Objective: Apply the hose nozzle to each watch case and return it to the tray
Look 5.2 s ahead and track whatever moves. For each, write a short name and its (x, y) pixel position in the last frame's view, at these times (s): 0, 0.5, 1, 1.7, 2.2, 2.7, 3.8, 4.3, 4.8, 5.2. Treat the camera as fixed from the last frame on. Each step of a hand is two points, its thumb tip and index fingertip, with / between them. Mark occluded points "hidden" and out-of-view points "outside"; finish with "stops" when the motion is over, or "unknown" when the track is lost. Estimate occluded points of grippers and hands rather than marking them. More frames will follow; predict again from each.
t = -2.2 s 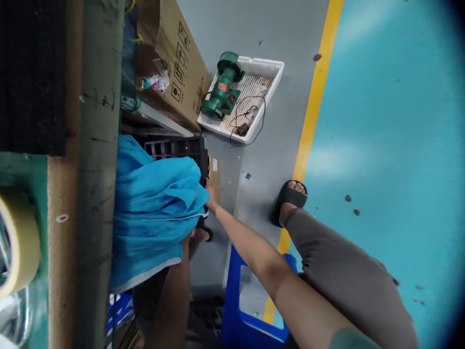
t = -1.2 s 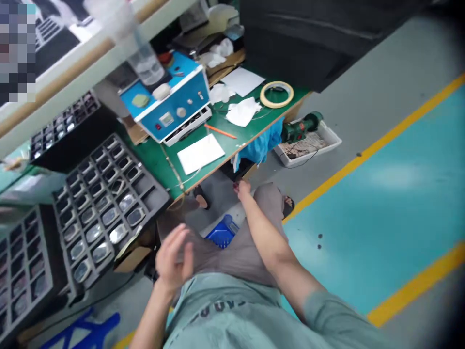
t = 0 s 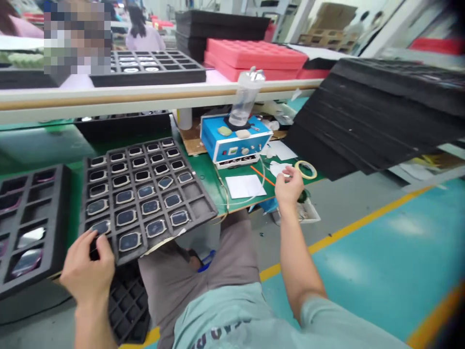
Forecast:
clear hose with nozzle: (262, 182) (263, 168) (274, 179) (241, 183) (249, 176) (244, 173) (248, 179) stops
beige watch case: (185, 177) (185, 177) (185, 177) (185, 177) (185, 177) (191, 166) (196, 175) stops
left hand: (106, 236)/(102, 226) (119, 221)/(107, 198) (176, 201)/(177, 198) (119, 210)/(115, 203) (117, 227)/(111, 219) (196, 166)/(195, 170) (200, 174)/(194, 165) (204, 171)/(199, 169) stops
right hand: (282, 176)/(285, 168) (273, 152)/(272, 153) (270, 184)/(263, 191) (208, 184)/(205, 183) (214, 173)/(213, 170) (215, 156)/(209, 159) (215, 172)/(212, 170) stops

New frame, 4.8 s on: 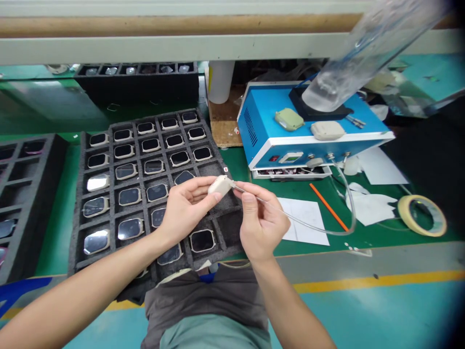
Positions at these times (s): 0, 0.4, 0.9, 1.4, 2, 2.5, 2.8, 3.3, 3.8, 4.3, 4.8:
clear hose with nozzle: (320, 230) (320, 230) (323, 228) (325, 224) (325, 224) (324, 224) (324, 224) (324, 225) (324, 224) (326, 225) (363, 245)
beige watch case: (219, 187) (220, 187) (221, 186) (223, 184) (224, 185) (224, 185) (224, 184) (224, 185) (225, 185) (225, 185) (242, 238)
left hand: (229, 196)/(222, 180) (228, 197)/(222, 181) (229, 196)/(223, 182) (229, 194)/(219, 179) (228, 194)/(219, 179) (227, 195)/(219, 180) (228, 194)/(220, 180) (229, 195)/(219, 181) (229, 195)/(220, 181) (229, 195)/(220, 181) (238, 235)/(241, 227)
right hand: (245, 194)/(239, 187) (246, 194)/(240, 187) (245, 193)/(239, 188) (243, 190)/(235, 185) (243, 189)/(234, 185) (243, 190)/(234, 185) (243, 190)/(234, 184) (242, 190)/(234, 184) (243, 190)/(234, 184) (243, 189)/(234, 184) (294, 188)/(284, 187)

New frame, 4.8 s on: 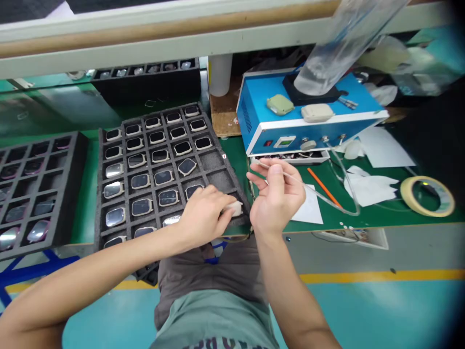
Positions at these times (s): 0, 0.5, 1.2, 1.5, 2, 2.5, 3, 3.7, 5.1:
clear hose with nozzle: (333, 205) (318, 200) (299, 197) (297, 196) (299, 196) (299, 195) (303, 195) (306, 192) (307, 193)
beige watch case: (234, 208) (227, 202) stops
beige watch case: (203, 143) (208, 151) (218, 167) (218, 166) (218, 166) (218, 167) (217, 165) stops
right hand: (277, 161)/(270, 162) (254, 165)/(249, 164) (245, 173)/(239, 168) (245, 172)/(240, 168) (245, 171)/(240, 168) (244, 172)/(239, 167) (242, 171)/(236, 167) (238, 167)/(229, 165) (237, 168)/(229, 165)

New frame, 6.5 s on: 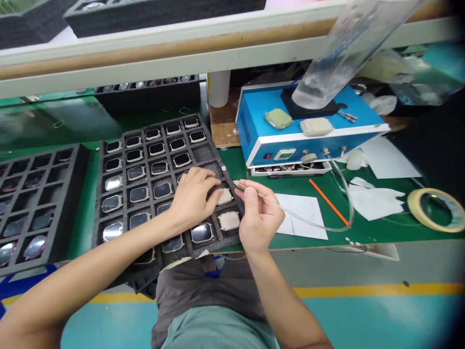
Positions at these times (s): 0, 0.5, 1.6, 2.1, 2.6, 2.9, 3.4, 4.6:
clear hose with nozzle: (320, 227) (332, 223) (304, 220) (304, 220) (303, 217) (306, 216) stops
beige watch case: (197, 137) (208, 140) (216, 181) stops
left hand: (219, 184)/(220, 182) (208, 147)/(210, 139) (226, 187)/(217, 180) stops
right hand: (250, 188)/(242, 185) (255, 189)/(249, 185) (241, 189)/(235, 184) (241, 189)/(235, 183) (239, 186)/(233, 182) stops

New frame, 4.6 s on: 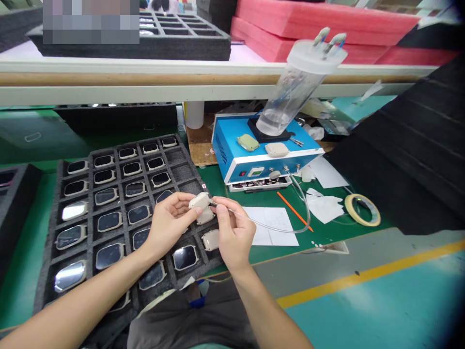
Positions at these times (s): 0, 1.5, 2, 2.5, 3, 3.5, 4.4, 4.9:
clear hose with nozzle: (283, 231) (285, 231) (289, 231) (289, 229) (293, 238) (290, 238) (284, 237) (276, 232)
beige watch case: (199, 203) (201, 202) (206, 202) (205, 202) (192, 190) (191, 194) stops
beige watch case: (169, 142) (169, 142) (169, 142) (169, 142) (169, 142) (173, 145) (196, 205) (194, 203)
left hand: (208, 210)/(198, 202) (208, 209)/(198, 203) (210, 210)/(198, 201) (209, 209)/(197, 201) (190, 191)/(191, 183) (177, 148)/(178, 145) (204, 212)/(193, 204) (204, 211)/(193, 205)

